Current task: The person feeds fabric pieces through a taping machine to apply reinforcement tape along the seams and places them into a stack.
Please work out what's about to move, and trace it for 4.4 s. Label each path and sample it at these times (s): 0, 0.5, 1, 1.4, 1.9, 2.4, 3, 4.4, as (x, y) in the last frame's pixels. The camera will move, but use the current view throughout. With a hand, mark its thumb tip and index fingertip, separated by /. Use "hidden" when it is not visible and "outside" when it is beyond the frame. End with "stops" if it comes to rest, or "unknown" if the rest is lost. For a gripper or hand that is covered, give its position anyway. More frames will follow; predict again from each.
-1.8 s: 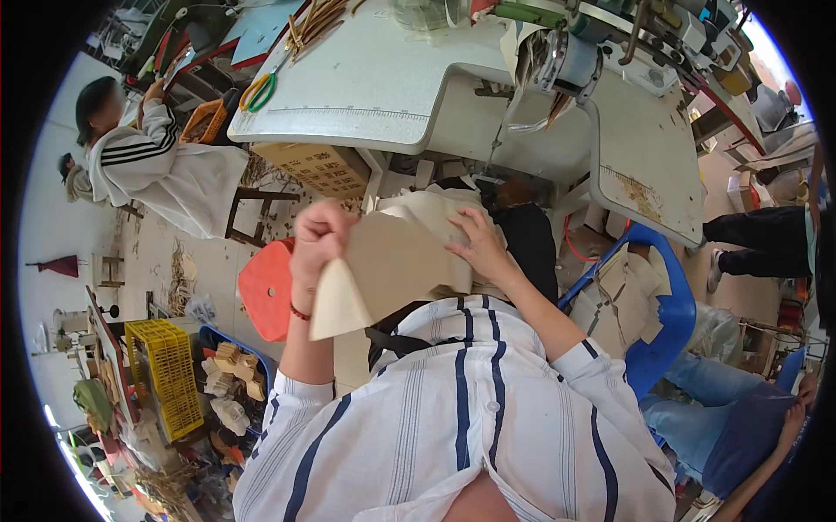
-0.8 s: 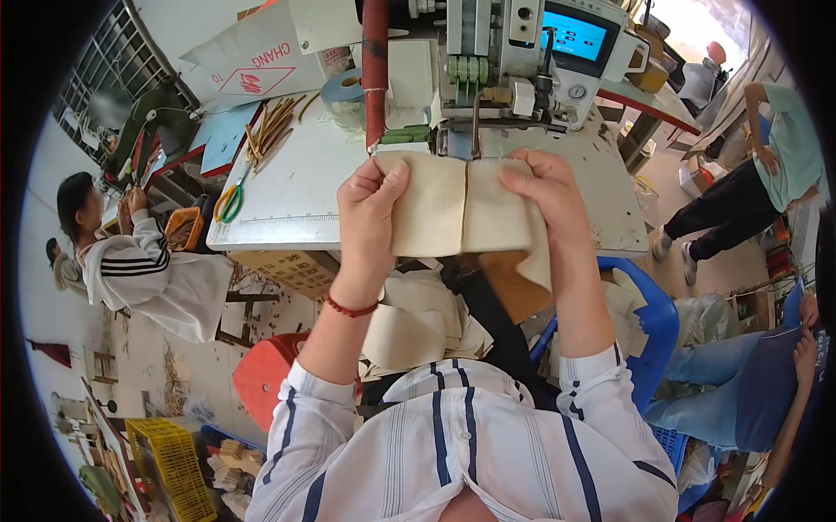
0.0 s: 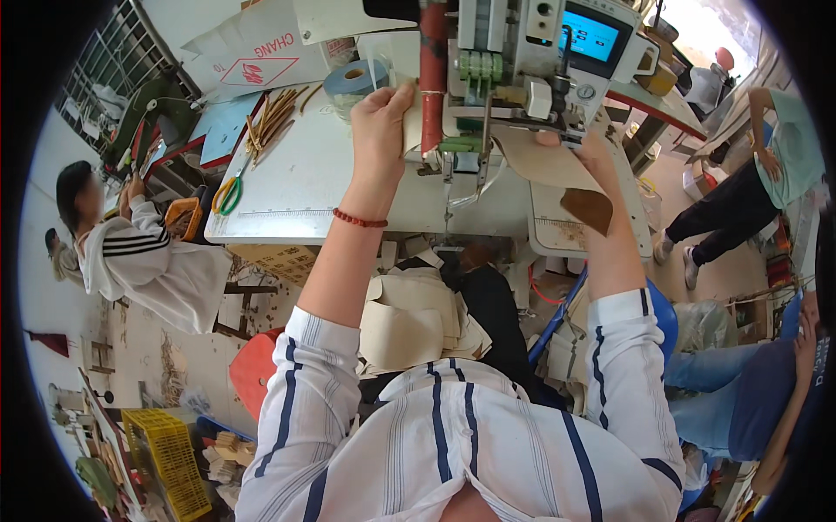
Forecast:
cream and tan seamed fabric piece: (503, 141) (520, 149) hidden hidden hidden hidden hidden hidden
cream and tan seamed fabric piece: (402, 331) (402, 331) (390, 332) (416, 290) (474, 203) (496, 158) (515, 160) hidden
left hand: (411, 83)/(420, 91) (365, 131)/(363, 133) (385, 319)/(387, 309) (410, 310)/(399, 298) (395, 160)/(402, 172) (396, 100)/(405, 110) (380, 91)/(380, 98) (393, 300)/(393, 290)
right hand: (545, 120)/(538, 109) (521, 115)/(529, 104) (414, 322)/(406, 294) (443, 286)/(440, 278) (521, 153)/(510, 154) (517, 131)/(509, 128) (527, 99)/(522, 88) outside

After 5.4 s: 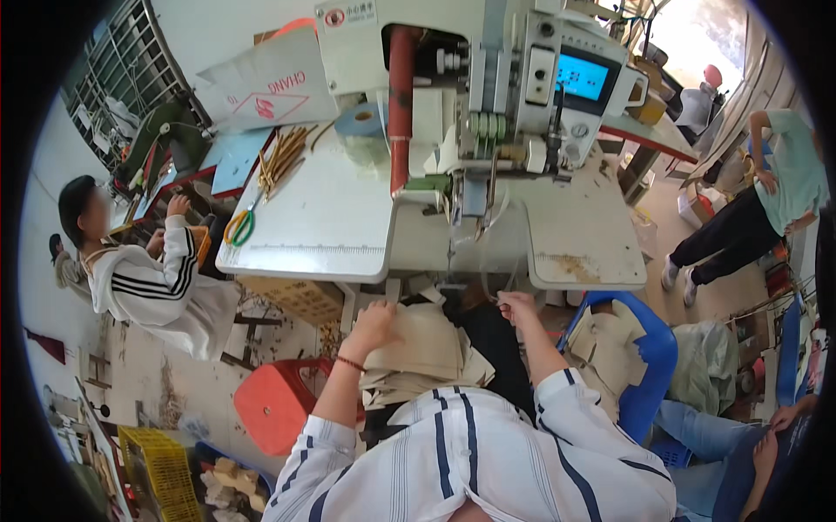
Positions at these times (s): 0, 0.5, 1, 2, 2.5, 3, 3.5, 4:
cream and tan seamed fabric piece: (421, 337) (421, 337) (406, 346) (487, 228) (517, 198) (522, 186) hidden hidden
cream and tan seamed fabric piece: hidden hidden hidden (428, 340) (428, 340) (428, 340) (428, 340) (398, 346)
clear tape backing strip: (489, 268) (501, 267) (473, 239) (473, 239) (473, 239) (470, 266) (467, 291) (501, 292)
left hand: (399, 339)/(394, 309) (402, 338)/(404, 326) (380, 352)/(379, 337) (409, 186)/(424, 183) (420, 139)/(429, 149) (383, 157)/(383, 160) (372, 343)/(372, 330) (382, 345)/(379, 341)
right hand: (505, 293)/(504, 298) (511, 328)/(515, 325) (435, 348)/(437, 347) (541, 193)/(521, 185) (531, 199)/(528, 200) (527, 160)/(530, 149) (483, 295)/(485, 297) (423, 356)/(422, 324)

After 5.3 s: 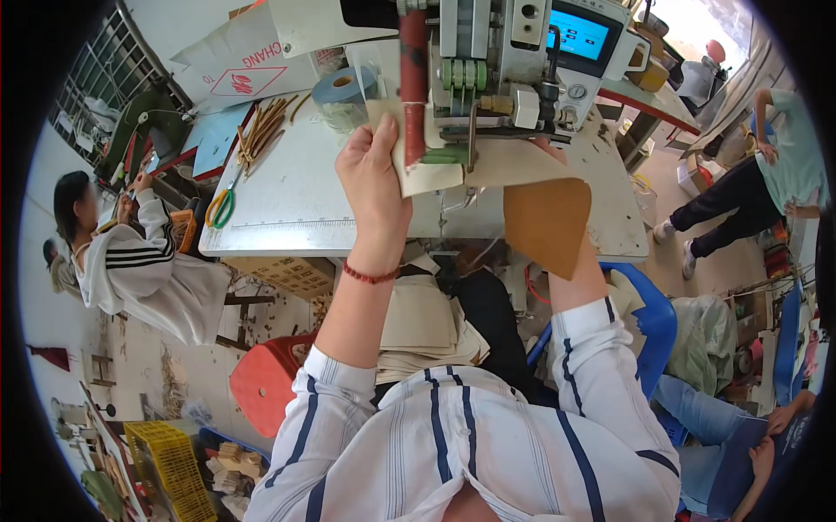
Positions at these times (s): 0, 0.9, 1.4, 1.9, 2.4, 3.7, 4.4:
cream and tan seamed fabric piece: (418, 317) (418, 317) (400, 315) (389, 318) (387, 322) (413, 310) (508, 168)
left hand: (388, 117)/(399, 123) (375, 282)/(373, 276) (394, 316)/(395, 307) (379, 312)/(372, 299) (380, 313)/(377, 297) (397, 170)/(394, 165) (403, 90)/(409, 100)
right hand: (516, 127)/(511, 123) (495, 206)/(500, 208) (409, 318)/(399, 292) (407, 321)/(400, 296) (405, 323)/(402, 305) (536, 170)/(529, 180) (542, 130)/(528, 123)

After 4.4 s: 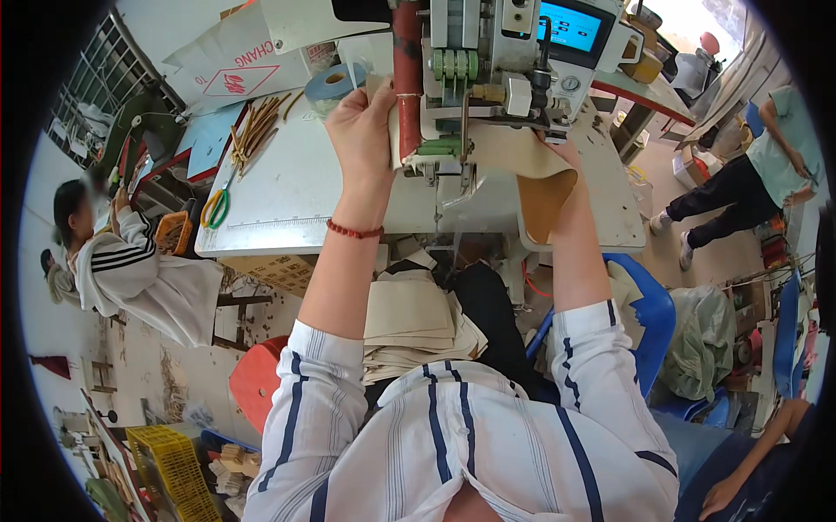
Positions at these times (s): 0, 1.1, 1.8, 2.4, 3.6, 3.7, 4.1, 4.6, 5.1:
cream and tan seamed fabric piece: (408, 309) (408, 309) (408, 309) (408, 309) (408, 309) (408, 309) (408, 309) (408, 309) (381, 321)
clear tape backing strip: (464, 196) (464, 196) (464, 196) (464, 196) (493, 163) (489, 174) (482, 243) (460, 193) (502, 174)
left hand: (391, 82)/(398, 92) (393, 276)/(391, 270) (407, 313)/(406, 306) (405, 313)/(406, 305) (402, 316)/(403, 309) (403, 313)/(403, 305) (399, 316)/(400, 310) (377, 301)/(375, 287) (383, 300)/(382, 289)
right hand: (532, 119)/(519, 113) outside unknown

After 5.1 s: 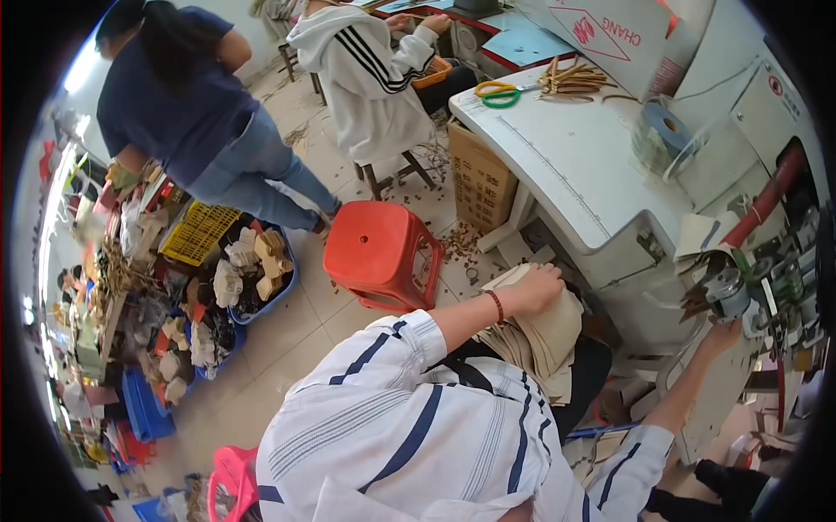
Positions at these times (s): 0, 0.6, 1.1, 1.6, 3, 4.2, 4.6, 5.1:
cream and tan seamed fabric piece: (546, 313) (539, 306) (537, 302) (556, 325) (729, 321) hidden hidden hidden
cream and tan seamed fabric piece: hidden hidden hidden hidden (567, 323) (567, 323) (567, 323) (548, 316)
clear tape backing strip: (679, 311) (662, 296) hidden hidden hidden (677, 310) (658, 296) (658, 296)
left hand: (546, 297)/(553, 289) (551, 302)/(560, 282) (547, 301)/(546, 298) (555, 286)/(542, 295) (718, 222)/(714, 233) (556, 283)/(562, 279) (549, 296)/(559, 287) (549, 288)/(552, 284)
right hand: (723, 312)/(728, 309) (636, 372)/(634, 365) (593, 403)/(597, 404) (558, 342)/(567, 329) (743, 323)/(741, 308) (671, 336)/(669, 343) (563, 320)/(578, 306) (559, 313)/(563, 301)

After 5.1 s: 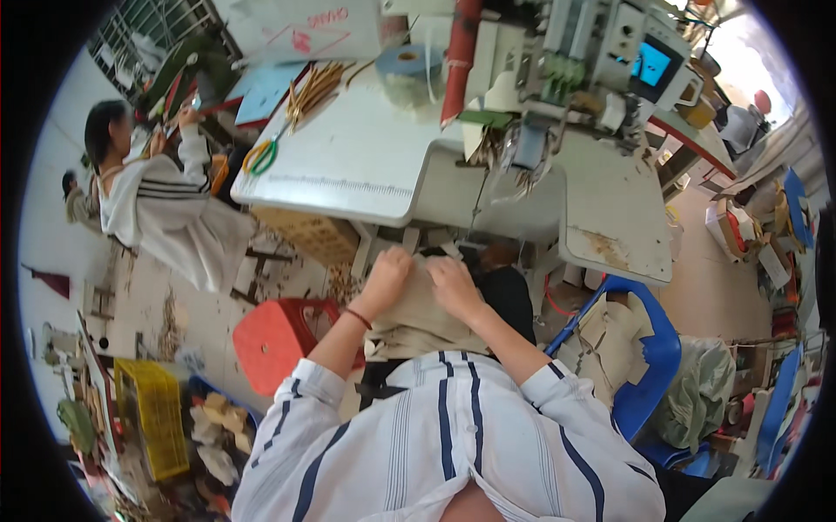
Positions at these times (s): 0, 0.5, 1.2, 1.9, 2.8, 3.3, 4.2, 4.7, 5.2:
cream and tan seamed fabric piece: (418, 298) (410, 295) (427, 318) (415, 304) (547, 179) (569, 154) hidden hidden hidden
stack of taped cream fabric pieces: hidden hidden hidden hidden hidden hidden (500, 103) (489, 109) (402, 94)
left hand: (408, 272)/(408, 267) (399, 268)/(393, 267) (398, 306)/(401, 294) (397, 315)/(394, 302) (472, 101)/(477, 107) (487, 67)/(490, 73) (442, 109)/(467, 110) (441, 110)/(470, 109) (365, 98)/(363, 83)
right hand: (436, 281)/(430, 270) (434, 284)/(434, 267) (442, 300)/(436, 287) (434, 307)/(434, 297) (577, 141)/(573, 135) (604, 135)/(599, 128) (555, 105)/(552, 102) (560, 98)/(555, 97) (571, 156)/(562, 155)

